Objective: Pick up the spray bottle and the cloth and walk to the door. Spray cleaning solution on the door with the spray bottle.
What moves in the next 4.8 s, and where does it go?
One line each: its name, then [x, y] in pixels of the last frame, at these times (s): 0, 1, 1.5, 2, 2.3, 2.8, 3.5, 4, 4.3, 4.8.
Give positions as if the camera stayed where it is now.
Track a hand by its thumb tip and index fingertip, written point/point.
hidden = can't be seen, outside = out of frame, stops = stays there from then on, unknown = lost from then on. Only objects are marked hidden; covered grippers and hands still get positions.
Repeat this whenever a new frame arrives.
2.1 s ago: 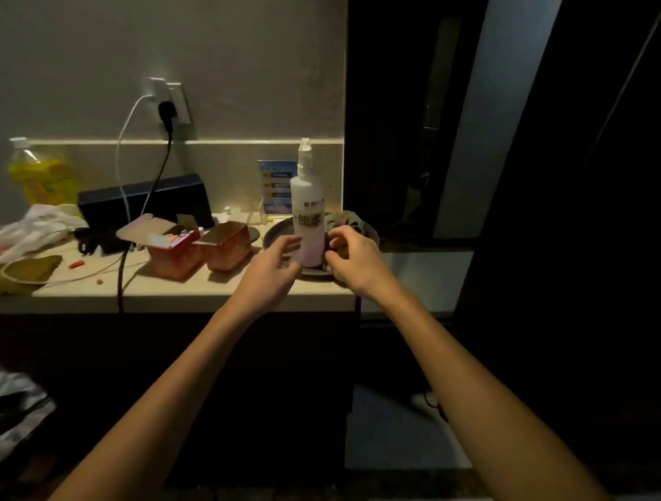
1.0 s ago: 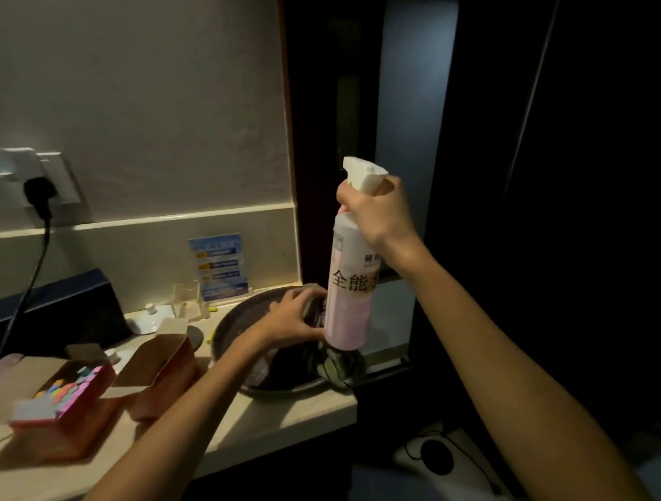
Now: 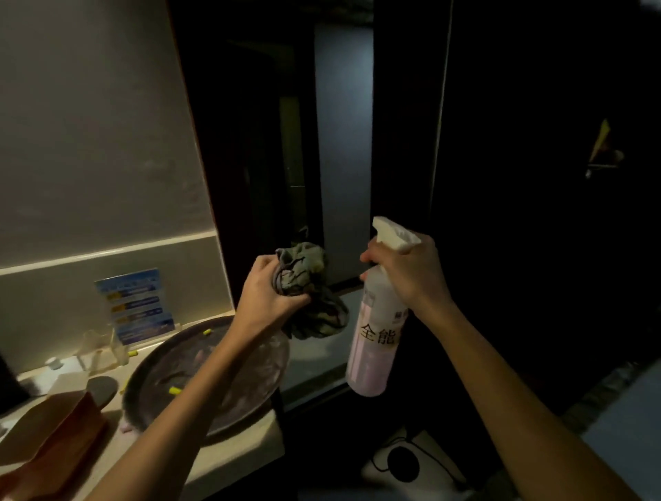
white and pink spray bottle: [382, 317] outside outside outside outside outside outside outside outside outside
green striped cloth: [308, 289] outside outside outside outside outside outside outside outside outside
left hand: [315, 299]/[298, 268] outside outside outside outside outside outside outside outside outside
right hand: [368, 249]/[368, 254] outside outside outside outside outside outside outside outside outside

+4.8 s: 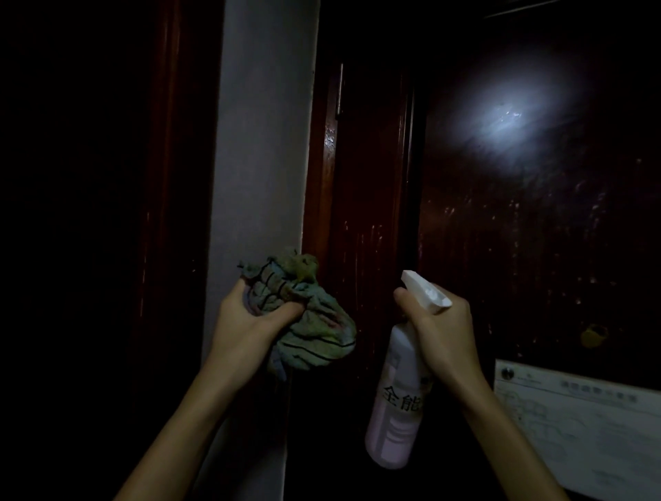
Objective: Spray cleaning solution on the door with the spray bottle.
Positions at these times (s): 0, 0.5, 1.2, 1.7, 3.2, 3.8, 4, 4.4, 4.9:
white and pink spray bottle: [403, 378] [396, 380] [401, 380] [401, 388] [429, 394] [431, 403] [432, 402] [435, 402] [429, 417]
green striped cloth: [299, 312] [296, 316] [297, 321] [290, 320] [315, 325] [311, 328] [311, 329] [309, 331] [307, 335]
left hand: [298, 305]/[289, 281] [297, 308]/[287, 281] [299, 311]/[288, 284] [293, 312]/[282, 286] [316, 318]/[306, 293] [310, 319]/[302, 293] [310, 321]/[300, 294] [308, 325]/[298, 297] [307, 328]/[296, 300]
right hand: [400, 291]/[397, 294] [398, 294]/[392, 293] [406, 288]/[406, 274] [401, 295]/[399, 282] [439, 302]/[440, 310] [439, 302]/[432, 297] [441, 304]/[436, 311] [442, 305]/[439, 308] [425, 316]/[420, 326]

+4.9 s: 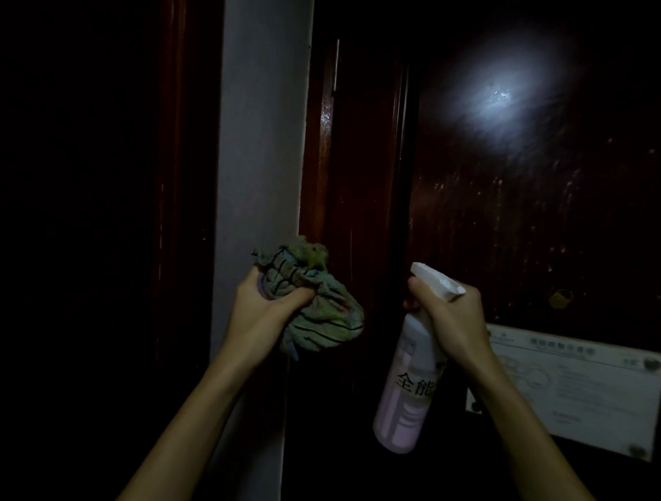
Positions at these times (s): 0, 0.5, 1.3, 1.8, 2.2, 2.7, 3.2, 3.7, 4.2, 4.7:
white and pink spray bottle: [415, 364] [405, 354] [400, 375] [411, 378] [422, 389] [426, 404] [426, 409] [423, 432] [427, 444] [423, 448]
green striped cloth: [309, 296] [300, 302] [303, 302] [308, 312] [313, 317] [311, 324] [310, 331] [305, 356] [309, 366] [307, 379]
left hand: [309, 290]/[299, 266] [299, 294]/[288, 272] [302, 295]/[292, 274] [307, 303]/[298, 282] [312, 311]/[306, 289] [310, 317]/[301, 294] [309, 323]/[299, 301] [304, 349]/[293, 327] [309, 358]/[298, 334] [308, 372]/[297, 348]
right hand: [414, 279]/[409, 289] [411, 278]/[413, 291] [402, 300]/[403, 305] [419, 304]/[428, 311] [426, 310]/[432, 317] [422, 323]/[425, 335] [420, 332]/[425, 338] [418, 352]/[422, 363] [422, 361]/[428, 367] [417, 366]/[421, 377]

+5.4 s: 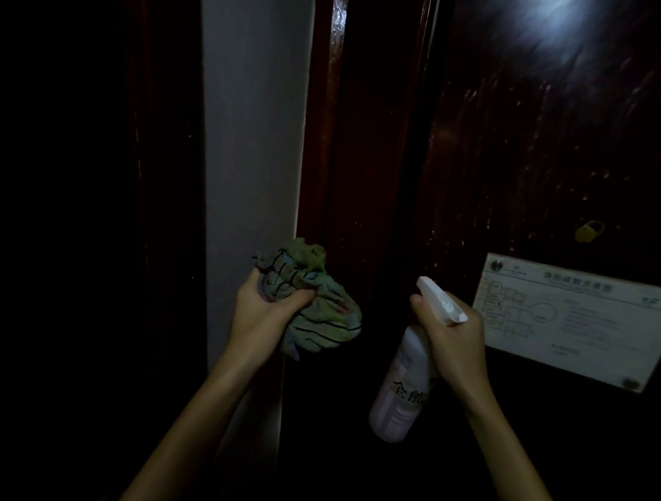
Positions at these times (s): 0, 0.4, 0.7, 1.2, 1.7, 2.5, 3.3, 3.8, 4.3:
white and pink spray bottle: [411, 368] [403, 361] [398, 368] [393, 369] [401, 383] [417, 387] [412, 412] [405, 425] [406, 423]
green striped cloth: [308, 297] [299, 293] [295, 297] [292, 302] [294, 306] [323, 311] [312, 332] [308, 343] [311, 348]
left hand: [310, 291]/[298, 265] [299, 288]/[288, 266] [295, 291]/[282, 268] [292, 296]/[278, 272] [293, 299]/[280, 274] [324, 304]/[313, 281] [312, 322]/[302, 305] [310, 334]/[296, 315] [313, 340]/[301, 322]
right hand: [416, 296]/[420, 302] [407, 291]/[416, 301] [397, 297]/[405, 304] [393, 300]/[400, 306] [399, 307]/[407, 315] [414, 308]/[424, 318] [409, 336]/[413, 340] [401, 352]/[402, 363] [405, 353]/[405, 359]

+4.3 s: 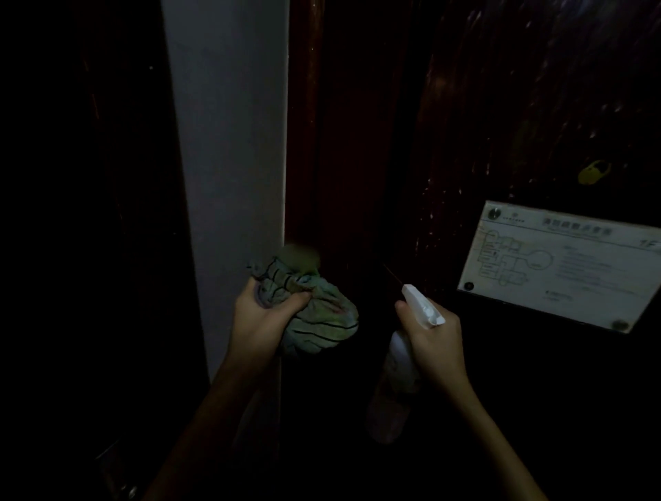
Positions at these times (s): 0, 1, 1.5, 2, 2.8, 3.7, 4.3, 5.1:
white and pink spray bottle: [401, 369] [396, 387] [389, 381] [391, 385] [395, 386] outside [517, 461] outside
green striped cloth: [305, 301] [297, 316] [293, 319] [294, 318] [301, 316] [370, 367] [403, 330] [509, 9]
left hand: [306, 293]/[293, 275] [297, 308]/[284, 289] [293, 310]/[279, 292] [295, 309]/[282, 290] [301, 310]/[288, 288] [369, 379]/[361, 347] [405, 325]/[390, 297] outside
right hand: [400, 304]/[399, 309] [388, 322]/[392, 329] [383, 317]/[386, 329] [386, 321]/[390, 323] [391, 324]/[393, 330] [484, 424]/[469, 453] [521, 376]/[526, 405] outside

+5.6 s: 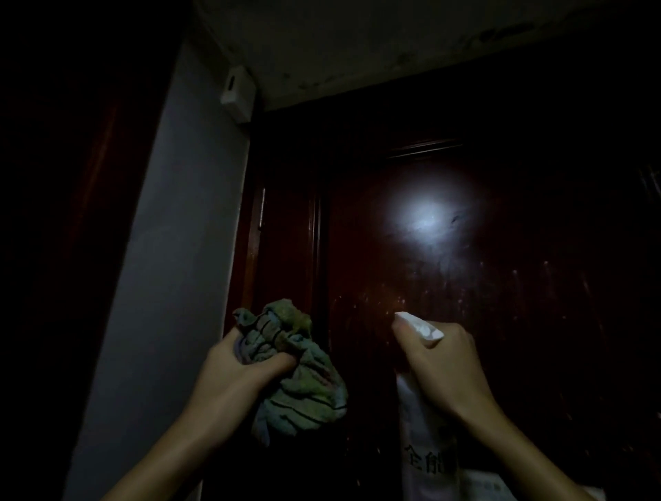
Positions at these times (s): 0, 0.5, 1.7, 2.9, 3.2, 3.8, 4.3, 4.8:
white and pink spray bottle: [427, 429] [422, 438] [432, 451] [448, 445] [447, 458] outside outside outside
green striped cloth: [293, 367] [284, 381] [283, 390] [301, 388] [298, 393] [289, 414] [285, 427] [279, 435]
left hand: [292, 362]/[285, 338] [284, 373]/[279, 346] [285, 382]/[275, 356] [301, 381]/[289, 354] [298, 384]/[287, 357] [290, 408]/[278, 380] [287, 418]/[275, 390] [281, 429]/[269, 397]
right hand: [401, 319]/[420, 360] [392, 325]/[398, 336] [408, 334]/[415, 354] [424, 322]/[416, 331] [420, 332]/[415, 351] [418, 373]/[428, 407] [424, 388]/[419, 398] [422, 397]/[423, 412]

